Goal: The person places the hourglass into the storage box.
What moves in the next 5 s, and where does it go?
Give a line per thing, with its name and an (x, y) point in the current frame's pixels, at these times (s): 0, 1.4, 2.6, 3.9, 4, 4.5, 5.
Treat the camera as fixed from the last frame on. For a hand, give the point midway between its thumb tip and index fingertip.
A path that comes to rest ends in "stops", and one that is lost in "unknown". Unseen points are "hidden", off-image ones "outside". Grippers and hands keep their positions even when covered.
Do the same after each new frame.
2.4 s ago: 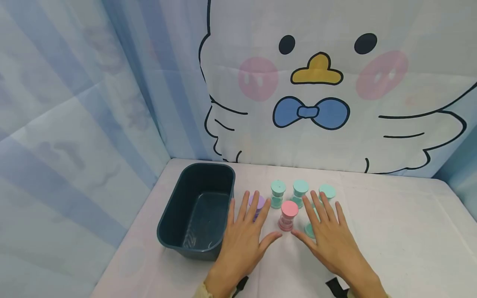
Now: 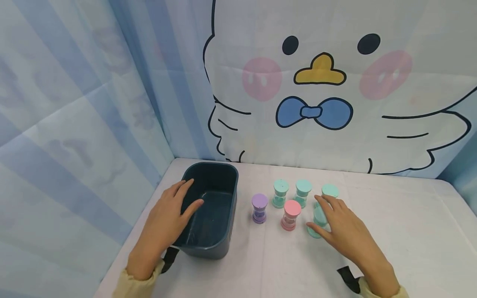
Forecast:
mint green hourglass: (318, 222) (318, 222) (318, 221) (319, 207) (319, 206) (316, 199) (307, 191)
left hand: (200, 190) (181, 189) stops
right hand: (312, 211) (315, 217) (315, 216) (317, 202) (317, 200) (315, 193) (305, 186)

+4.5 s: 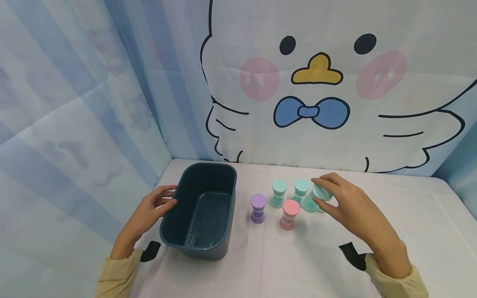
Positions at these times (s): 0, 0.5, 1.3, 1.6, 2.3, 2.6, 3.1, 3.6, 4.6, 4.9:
mint green hourglass: (315, 198) (306, 191) (286, 181) (278, 179) (262, 177) (254, 175) (241, 173) (231, 173) (214, 176) (211, 175)
right hand: (314, 192) (304, 186) (286, 178) (278, 176) (261, 173) (252, 171) (240, 169) (229, 169) (211, 171) (206, 171)

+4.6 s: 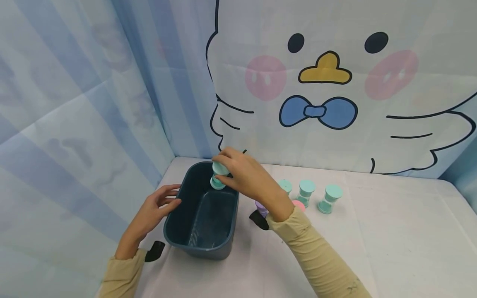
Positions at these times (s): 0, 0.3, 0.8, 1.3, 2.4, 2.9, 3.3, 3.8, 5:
mint green hourglass: (219, 175) (216, 175) (210, 176) (206, 179) (203, 183) (203, 186) (205, 189) (208, 191) (209, 192)
right hand: (216, 171) (211, 171) (206, 171) (201, 173) (197, 175) (197, 179) (199, 181) (203, 184) (198, 180)

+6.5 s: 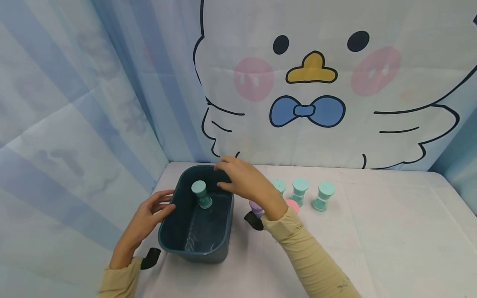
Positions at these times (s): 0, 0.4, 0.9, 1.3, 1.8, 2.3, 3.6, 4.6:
purple hourglass: (256, 209) (256, 209) (256, 209) (256, 209) (256, 209) (260, 210) (258, 205) (253, 191)
right hand: (218, 179) (229, 182) (239, 187) (245, 193) (249, 198) (254, 202) (254, 197) (249, 185)

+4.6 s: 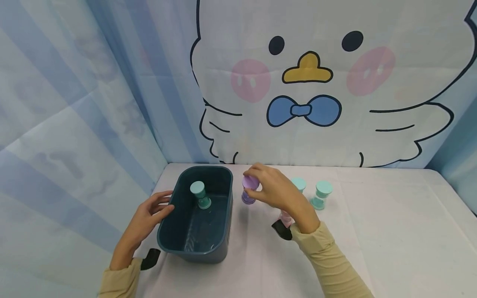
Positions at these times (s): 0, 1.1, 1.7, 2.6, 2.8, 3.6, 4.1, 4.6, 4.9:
purple hourglass: (250, 190) (240, 176) (233, 173) (221, 173) (220, 174) (213, 176) (210, 178) (211, 181) (211, 183)
right hand: (247, 184) (237, 172) (229, 168) (217, 168) (215, 168) (209, 168) (206, 170) stops

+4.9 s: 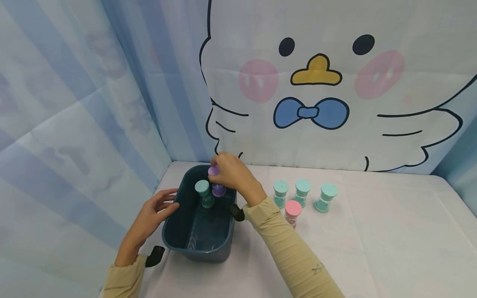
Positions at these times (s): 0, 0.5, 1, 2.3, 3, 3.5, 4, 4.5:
purple hourglass: (217, 182) (217, 185) (218, 189) (220, 197) stops
right hand: (213, 171) (213, 174) (217, 181) (217, 186) (216, 179) (222, 174) (229, 176) (245, 180)

